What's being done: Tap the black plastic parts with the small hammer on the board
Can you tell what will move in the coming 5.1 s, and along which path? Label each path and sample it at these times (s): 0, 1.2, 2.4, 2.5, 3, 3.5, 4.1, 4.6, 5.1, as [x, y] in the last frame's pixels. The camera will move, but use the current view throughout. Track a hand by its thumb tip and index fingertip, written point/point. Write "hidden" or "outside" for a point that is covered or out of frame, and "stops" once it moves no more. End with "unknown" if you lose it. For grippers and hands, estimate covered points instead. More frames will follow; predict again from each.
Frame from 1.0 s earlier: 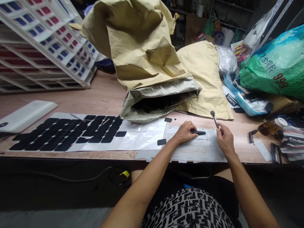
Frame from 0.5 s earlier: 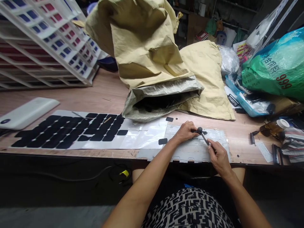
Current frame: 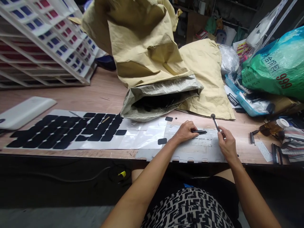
small metal hammer: [217, 126] [223, 118] [222, 118] [223, 119] [223, 118] [210, 135] [207, 139] [223, 119] [223, 119]
black plastic part: hidden hidden [197, 132] [197, 133] [197, 132] [197, 132] [196, 131] [197, 132] [210, 168]
left hand: [198, 134]/[197, 133] [199, 187]/[202, 177] [197, 135]/[197, 132] [197, 136]/[197, 131] [198, 135]/[197, 131] [197, 134]/[196, 131] [197, 134]/[197, 132] [196, 134]/[196, 132] [207, 165]/[209, 164]
right hand: [219, 133]/[218, 126] [222, 122]/[223, 116] [222, 123]/[223, 117] [222, 122]/[223, 117] [223, 122]/[224, 116] [212, 142]/[210, 132] [211, 146]/[208, 137] [224, 123]/[224, 117] [223, 124]/[224, 117]

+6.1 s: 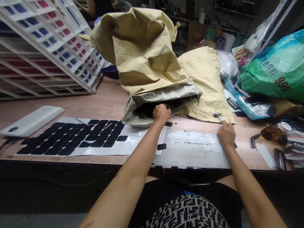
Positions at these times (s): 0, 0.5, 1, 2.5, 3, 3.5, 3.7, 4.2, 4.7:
black plastic part: hidden [176, 116] [198, 137] [198, 137] [213, 193] hidden hidden hidden hidden
black plastic part: hidden [182, 121] [193, 123] [193, 123] [193, 123] [193, 123] [193, 123] [195, 121] [198, 135]
left hand: [169, 107]/[168, 108] [179, 117]/[177, 117] [199, 140]/[198, 137] [198, 139]/[197, 137] [210, 193]/[213, 189] [199, 189]/[201, 182] [212, 199]/[218, 189] [193, 122]/[194, 121] [197, 137]/[198, 134]

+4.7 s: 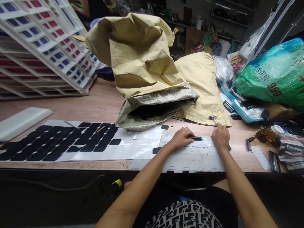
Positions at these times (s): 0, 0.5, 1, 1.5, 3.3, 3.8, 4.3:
small metal hammer: [218, 125] [210, 136] [202, 143] [218, 128] [220, 124] stops
left hand: [193, 140]/[194, 137] [193, 139]/[193, 137] [193, 139]/[193, 137] [193, 139]/[193, 137] [162, 110]/[155, 115] [156, 118]/[152, 117] [184, 132]/[183, 130]
right hand: [217, 130]/[218, 124] [211, 142]/[210, 133] [203, 150]/[200, 139] [219, 132]/[219, 125] [218, 127]/[220, 121] stops

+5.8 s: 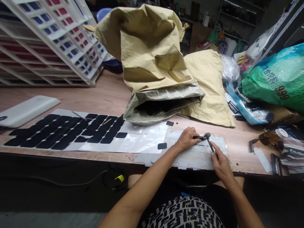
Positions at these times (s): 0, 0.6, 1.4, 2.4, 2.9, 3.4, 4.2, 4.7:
small metal hammer: [211, 146] [222, 123] [222, 125] [222, 125] [222, 125] [207, 142] [215, 134] [223, 126]
right hand: [213, 152]/[211, 140] [223, 127]/[223, 121] [222, 127]/[223, 121] [222, 128]/[223, 121] [222, 127]/[223, 122] [209, 148]/[207, 138] [218, 140]/[215, 131] [223, 129]/[223, 123]

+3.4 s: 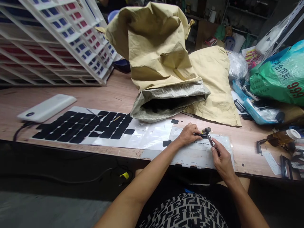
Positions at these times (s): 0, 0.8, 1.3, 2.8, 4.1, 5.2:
small metal hammer: [211, 141] [220, 134] [229, 125] [229, 126] [213, 143] [229, 127]
right hand: [214, 148]/[211, 138] [222, 140]/[220, 131] [229, 128]/[228, 122] [228, 129]/[228, 123] [215, 149]/[212, 139] [231, 128]/[229, 123]

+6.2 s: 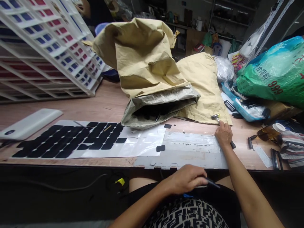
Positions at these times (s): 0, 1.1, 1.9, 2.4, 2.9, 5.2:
small metal hammer: [220, 125] [220, 124] [219, 124] [203, 139] [205, 141] [220, 122]
left hand: [206, 179]/[206, 182] [161, 117]/[158, 117] [196, 138]/[195, 135] [196, 138]/[195, 135] [196, 138]/[195, 135] [168, 108]/[163, 111]
right hand: [220, 127]/[220, 121] [220, 127]/[220, 122] [220, 127]/[218, 121] [204, 144]/[200, 135] [207, 145]/[203, 137] [219, 124]/[220, 117]

